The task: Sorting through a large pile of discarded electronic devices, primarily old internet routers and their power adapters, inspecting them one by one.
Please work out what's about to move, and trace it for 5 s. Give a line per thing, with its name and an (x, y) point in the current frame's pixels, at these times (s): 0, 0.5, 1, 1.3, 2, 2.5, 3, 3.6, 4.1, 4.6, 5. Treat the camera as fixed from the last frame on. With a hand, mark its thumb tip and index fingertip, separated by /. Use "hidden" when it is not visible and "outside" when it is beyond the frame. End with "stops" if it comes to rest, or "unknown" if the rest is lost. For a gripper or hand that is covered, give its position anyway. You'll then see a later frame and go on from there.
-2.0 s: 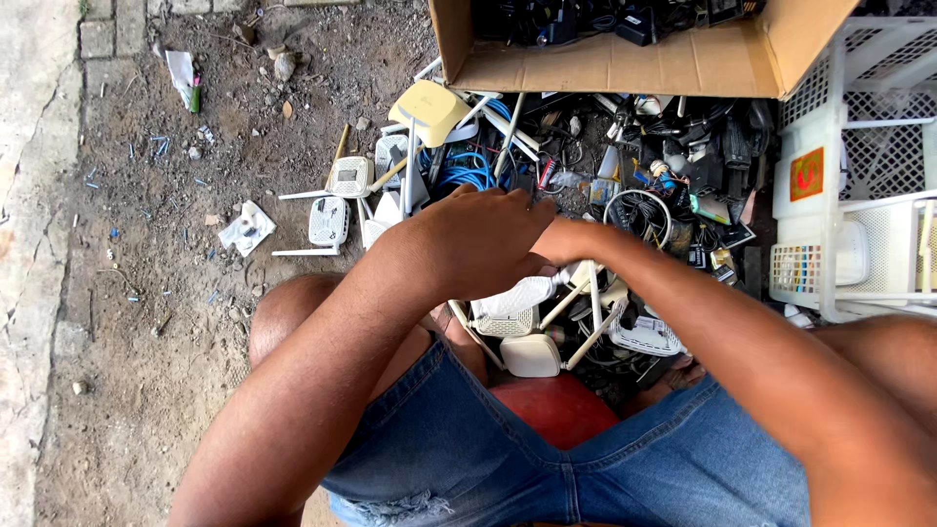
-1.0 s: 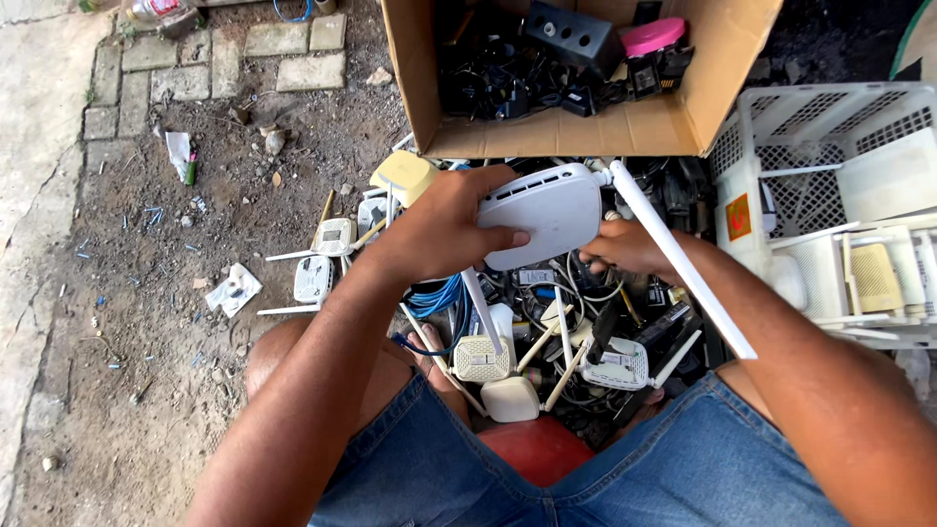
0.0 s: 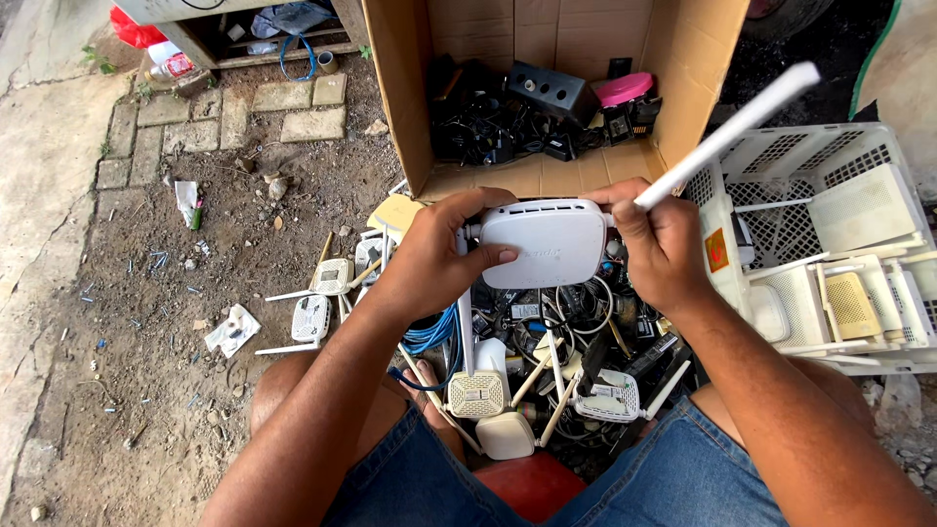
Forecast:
white two-antenna router: (543, 243) (559, 253) (561, 254) (561, 255) (560, 250) (560, 197) (550, 175) (548, 178) (534, 179) stops
left hand: (511, 251)/(515, 199) (516, 242)/(526, 205) (516, 242)/(528, 203) (515, 246)/(529, 212) (513, 243)/(523, 206) (493, 210)/(493, 168) (481, 193)/(468, 145) (480, 196)/(467, 155) (474, 178)/(443, 135) (496, 194)/(468, 157) (497, 204)/(455, 146)
right hand: (624, 206)/(594, 197) (631, 184)/(595, 197) (640, 184)/(601, 200) (639, 184)/(600, 199) (636, 180)/(599, 198) (675, 164)/(644, 135) (619, 183)/(634, 118) (615, 190)/(628, 131) (595, 205)/(617, 159) (597, 203)/(616, 204) (595, 212)/(586, 241)

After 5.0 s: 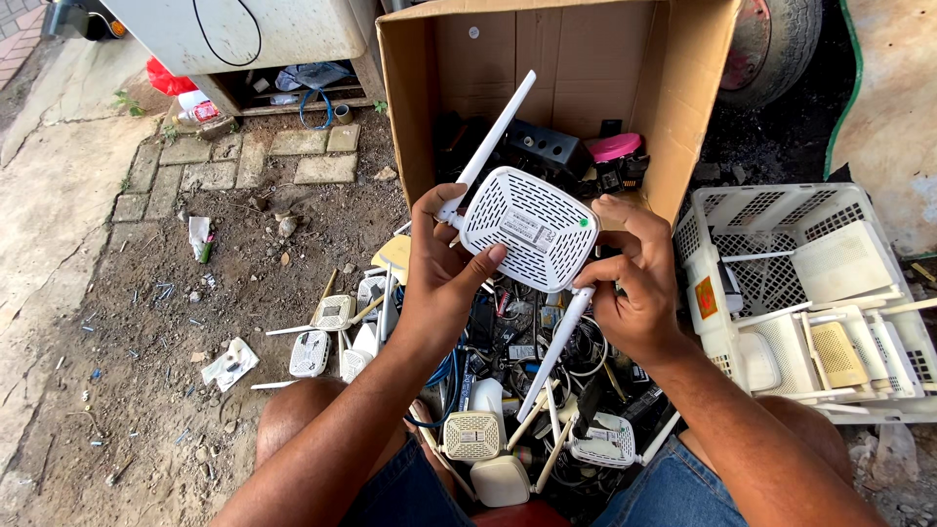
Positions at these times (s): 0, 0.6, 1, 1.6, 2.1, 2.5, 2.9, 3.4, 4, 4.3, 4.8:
white two-antenna router: (529, 228) (534, 264) (536, 298) (534, 253) (540, 241) (541, 242) (542, 241) (540, 241) (537, 243) (536, 243) (513, 221)
left hand: (497, 247)/(461, 195) (513, 268)/(491, 181) (519, 277)/(528, 230) (461, 216)/(422, 168) (489, 237)/(471, 188) (491, 237)/(473, 191) (491, 237)/(474, 191) (492, 238)/(476, 191) (485, 239)/(477, 198) (486, 239)/(480, 203) (458, 226)/(452, 197)
right hand: (584, 256)/(576, 282) (630, 241)/(630, 240) (562, 275)/(572, 219) (581, 254)/(585, 230) (586, 246)/(608, 215) (583, 247)/(605, 214) (584, 247)/(605, 211) (584, 242)/(600, 212) (583, 247)/(594, 202) (582, 245)/(595, 196) (610, 234)/(597, 193)

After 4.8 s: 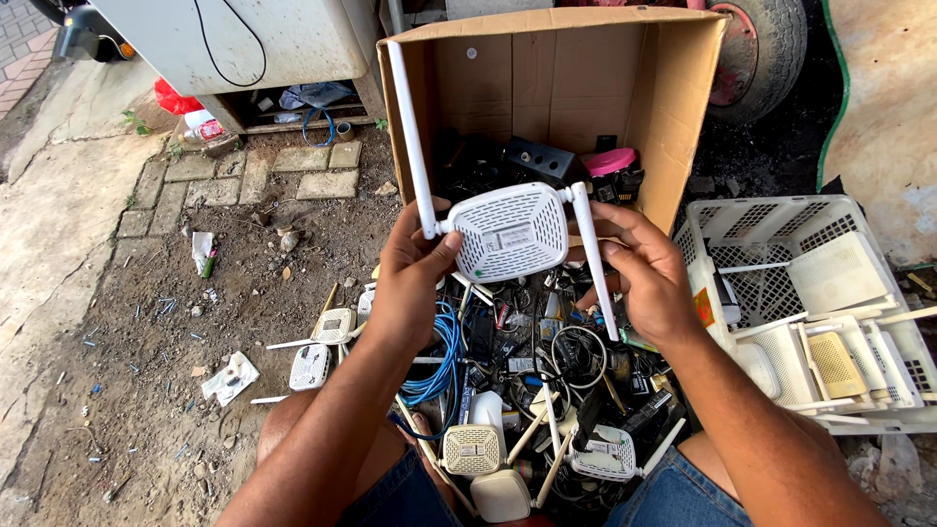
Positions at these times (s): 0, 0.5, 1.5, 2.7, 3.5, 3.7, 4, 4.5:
white two-antenna router: (508, 233) (529, 247) (547, 259) (546, 267) (565, 281) (515, 282) (522, 282) (522, 287)
left hand: (455, 238)/(449, 210) (472, 244)/(468, 213) (489, 257)/(483, 215) (491, 257)/(491, 236) (514, 274)/(501, 256) (479, 253)/(488, 259) (492, 261)/(498, 276) (487, 258)/(483, 255)
right hand: (603, 244)/(589, 206) (604, 250)/(615, 203) (678, 221)/(619, 219) (652, 239)/(647, 228) (674, 253)/(685, 223) (585, 304)/(581, 270) (584, 271)/(584, 265) (583, 298)/(569, 245)

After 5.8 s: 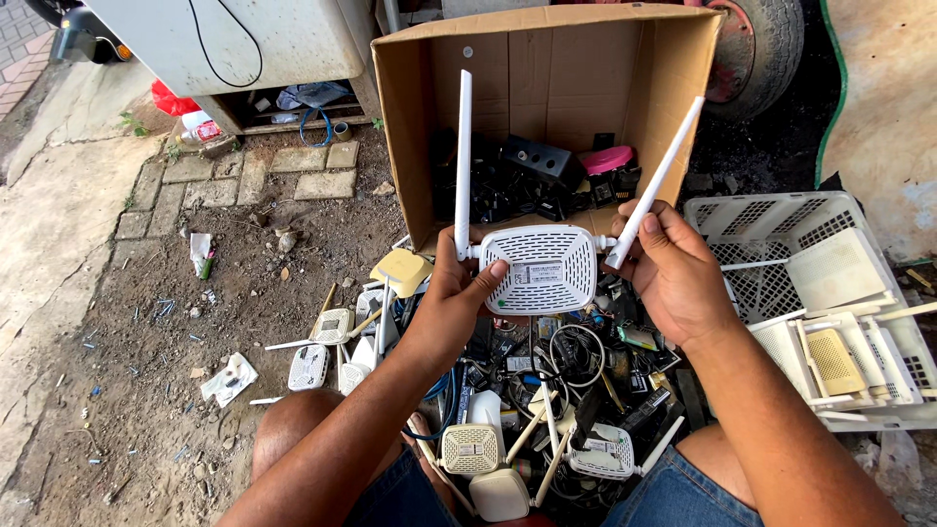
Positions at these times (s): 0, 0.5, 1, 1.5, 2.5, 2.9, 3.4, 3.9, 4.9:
white two-antenna router: (539, 269) (538, 273) (533, 294) (788, 274) (751, 372) (749, 366) (742, 360) (740, 357) (740, 366)
left hand: (500, 263)/(490, 237) (502, 265)/(493, 238) (512, 276)/(499, 232) (539, 330)/(539, 273) (524, 346)/(531, 329) (510, 353)/(518, 330) (528, 351)/(531, 334) (531, 358)/(534, 340) (536, 364)/(539, 343)
right hand: (648, 217)/(625, 213) (625, 226)/(608, 210) (553, 288)/(542, 258) (815, 278)/(822, 244) (774, 383)/(788, 377) (753, 387)/(785, 379) (753, 392)/(768, 373) (728, 377)/(756, 362) (736, 382)/(771, 360)

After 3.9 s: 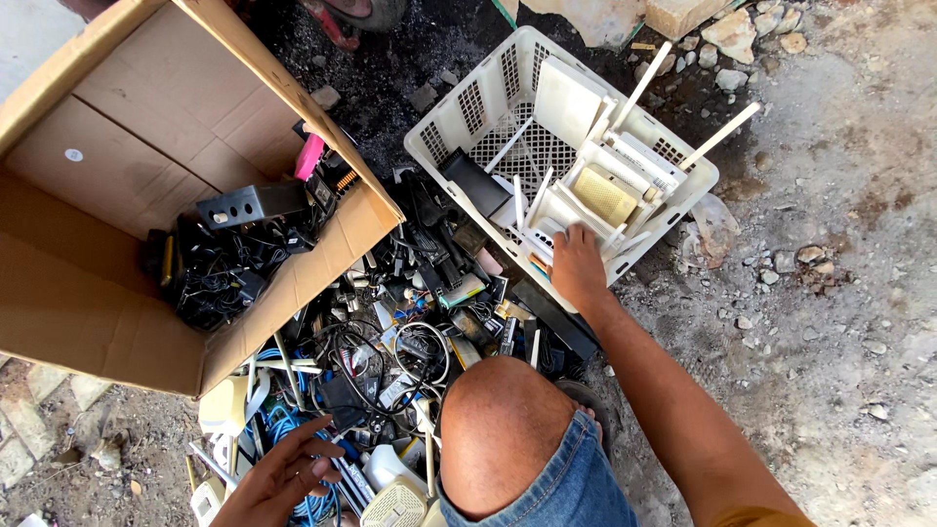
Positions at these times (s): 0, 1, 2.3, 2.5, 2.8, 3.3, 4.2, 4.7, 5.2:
white two-antenna router: (545, 242) (550, 249) (553, 258) stops
yellowed cream two-antenna router: (395, 508) (395, 508) (395, 508) (395, 508) (395, 508) (393, 512) (237, 502) (165, 453) (142, 494)
left hand: (319, 456)/(329, 417) (322, 461)/(331, 420) (216, 492)/(240, 420) (203, 500)/(233, 427) outside/(208, 495) outside/(187, 515) outside/(214, 467) (120, 521)/outside outside/(81, 461)
right hand: (546, 268)/(557, 239) (554, 268)/(565, 227) (462, 295)/(472, 266) (374, 313)/(366, 275) (316, 414)/(315, 380) (416, 523)/(379, 481) (214, 508)/(224, 478) (147, 425)/(136, 393) (96, 469)/(64, 433)

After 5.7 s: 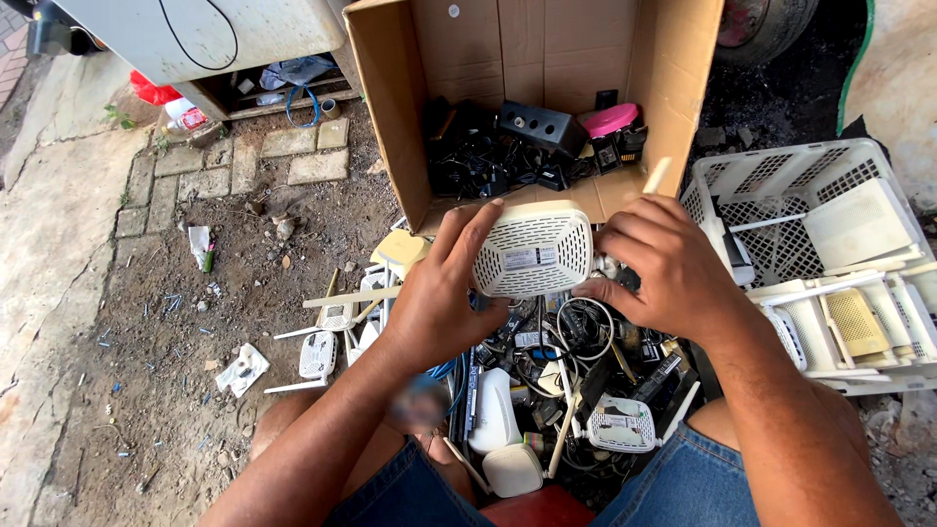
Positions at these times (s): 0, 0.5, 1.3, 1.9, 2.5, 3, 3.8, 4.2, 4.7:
yellowed cream two-antenna router: (530, 250) (509, 239) (494, 252) (516, 231) (528, 247) (509, 210) (485, 208) (503, 235) (508, 260)
left hand: (496, 301)/(505, 198) (489, 297)/(480, 191) (465, 300)/(471, 195) (499, 280)/(477, 185) (508, 277)/(492, 221) (487, 242)/(483, 225) (495, 250)/(479, 233) (539, 288)/(529, 254) (519, 277)/(515, 242)
right hand: (569, 291)/(595, 252) (581, 261)/(589, 242) (566, 277)/(568, 262) (597, 230)/(564, 237) (574, 250)/(583, 197) (506, 319)/(553, 286) (529, 304)/(500, 289) (554, 276)/(528, 285) (559, 277)/(537, 293)

